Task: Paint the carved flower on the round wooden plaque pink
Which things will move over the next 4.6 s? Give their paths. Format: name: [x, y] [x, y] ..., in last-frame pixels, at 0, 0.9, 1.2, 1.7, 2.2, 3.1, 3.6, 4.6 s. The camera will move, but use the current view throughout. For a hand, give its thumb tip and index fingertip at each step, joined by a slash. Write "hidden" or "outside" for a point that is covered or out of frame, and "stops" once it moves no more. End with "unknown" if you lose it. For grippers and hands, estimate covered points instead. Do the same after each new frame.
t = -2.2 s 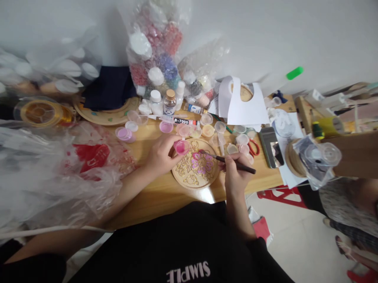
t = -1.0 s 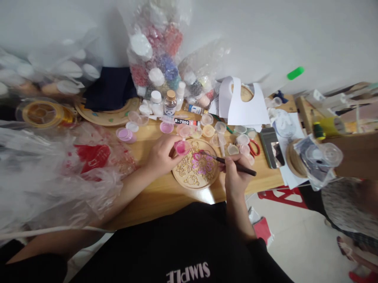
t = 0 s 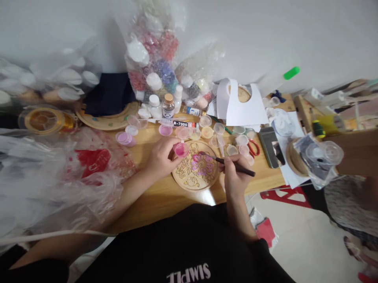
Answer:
dark-handled palette knife: [227, 164] [230, 164] [229, 163] [231, 164] [230, 163] [227, 165] [226, 165] [239, 159]
right hand: [224, 154]/[224, 164] [227, 156]/[227, 164] [227, 155]/[228, 164] [229, 156]/[229, 165] [229, 155]/[229, 165] [224, 156]/[224, 166] [224, 158]/[224, 166] [243, 152]/[241, 163]

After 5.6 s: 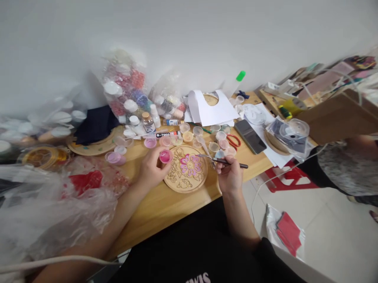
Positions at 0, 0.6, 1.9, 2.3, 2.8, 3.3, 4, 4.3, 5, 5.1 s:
dark-handled palette knife: [221, 160] [215, 170] [196, 163] [194, 161] [198, 158] [199, 158] [208, 165] stops
left hand: [166, 159]/[168, 150] [171, 158]/[167, 152] [174, 158]/[170, 150] [174, 160]/[169, 155] [176, 159]/[171, 156] [177, 160]/[171, 157] [171, 155]/[168, 152] stops
right hand: [225, 154]/[226, 162] [213, 163]/[213, 170] [191, 159]/[192, 166] [189, 156]/[192, 162] [196, 152]/[199, 159] [198, 151]/[202, 161] [205, 157]/[208, 167] stops

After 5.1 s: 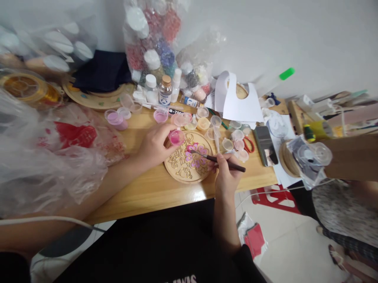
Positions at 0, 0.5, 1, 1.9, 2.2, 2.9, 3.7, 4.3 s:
dark-handled palette knife: [217, 160] [220, 161] [227, 161] [226, 158] [225, 159] [216, 166] stops
right hand: [218, 152]/[216, 163] [220, 151]/[217, 163] [230, 154]/[230, 163] [228, 151]/[225, 161] [225, 153]/[222, 162] [215, 159]/[211, 167] stops

